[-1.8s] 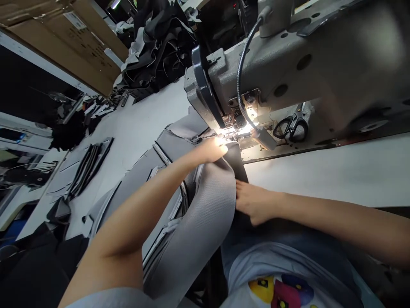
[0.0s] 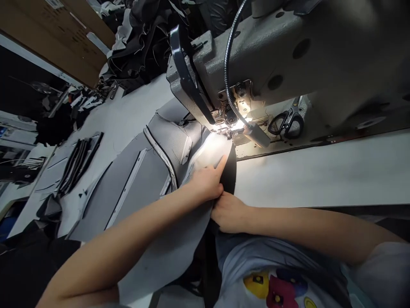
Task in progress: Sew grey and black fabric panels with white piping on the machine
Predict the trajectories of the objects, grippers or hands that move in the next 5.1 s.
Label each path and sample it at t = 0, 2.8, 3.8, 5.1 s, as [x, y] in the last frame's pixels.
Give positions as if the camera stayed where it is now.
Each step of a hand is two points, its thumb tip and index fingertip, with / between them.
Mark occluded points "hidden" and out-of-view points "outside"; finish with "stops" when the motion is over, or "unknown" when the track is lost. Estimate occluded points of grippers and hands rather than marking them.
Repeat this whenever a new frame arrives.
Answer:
grey and black sewn cover with white strips: [160, 175] [168, 173] [163, 170] [156, 150]
left hand: [220, 185]/[224, 155] [230, 174]/[229, 147] [232, 180]/[233, 163] [212, 165]/[229, 154]
right hand: [216, 222]/[211, 217] [219, 224]/[214, 232] [237, 204]/[231, 198] [242, 191]/[230, 186]

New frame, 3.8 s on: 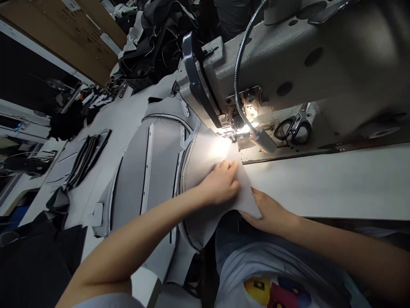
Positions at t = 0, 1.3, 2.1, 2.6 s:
grey and black sewn cover with white strips: [168, 171] [162, 151] [158, 134] [155, 137]
left hand: [235, 184]/[237, 167] [216, 167]/[233, 157] [228, 142]/[231, 141] [224, 140]/[230, 140]
right hand: [240, 209]/[233, 203] [245, 196]/[233, 190] [241, 184]/[232, 172] [241, 182]/[231, 173]

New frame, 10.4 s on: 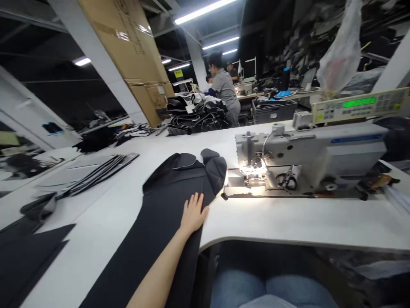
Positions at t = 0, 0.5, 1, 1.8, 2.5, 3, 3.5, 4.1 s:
long black fabric panel: [168, 218] [104, 285] [188, 220] [184, 238] [201, 245] [205, 246] stops
grey-backed fabric panel with white flap: hidden [176, 226] [114, 225] [163, 199] [181, 200] [186, 200] stops
left hand: [205, 207]/[201, 196] [150, 232]/[142, 228] [106, 195]/[116, 186] [203, 183]/[207, 185] [238, 198]/[244, 186] [242, 196]/[246, 184] [244, 194]/[247, 182] [244, 197]/[249, 189]

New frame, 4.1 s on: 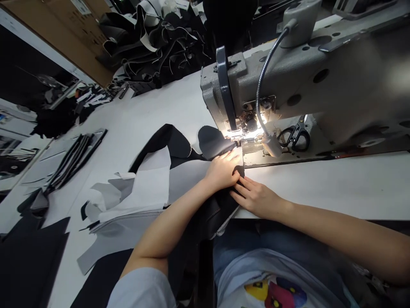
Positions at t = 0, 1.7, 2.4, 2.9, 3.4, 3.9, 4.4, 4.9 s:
long black fabric panel: [195, 224] [195, 218] [157, 147] [195, 204] [182, 224] [182, 250] [191, 260] [192, 254]
grey-backed fabric panel with white flap: [151, 197] hidden [156, 201] [144, 194] [131, 187] [176, 200] [179, 202] [183, 199]
right hand: [239, 195]/[233, 192] [242, 187]/[232, 182] [244, 190]/[230, 174] [219, 183]/[213, 171] [233, 200]/[213, 195] [233, 192]/[224, 192] [235, 204]/[231, 196] [241, 195]/[236, 191]

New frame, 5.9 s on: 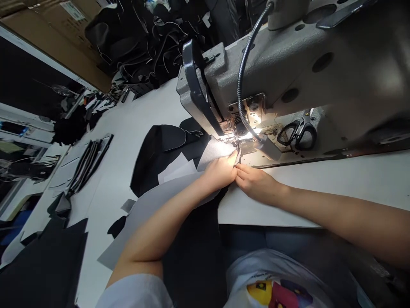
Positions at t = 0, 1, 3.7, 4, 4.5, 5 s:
long black fabric panel: [195, 244] [197, 240] [218, 237] [212, 229] [212, 237] [212, 234]
grey-backed fabric panel with white flap: [167, 190] [166, 189] [146, 192] [154, 182] [161, 186] [162, 185]
left hand: [231, 167]/[236, 151] [228, 155]/[234, 155] [226, 177]/[232, 155] [216, 160]/[218, 144] [229, 167]/[236, 160] [228, 163]/[237, 161]
right hand: [240, 178]/[233, 176] [244, 163]/[237, 157] unknown

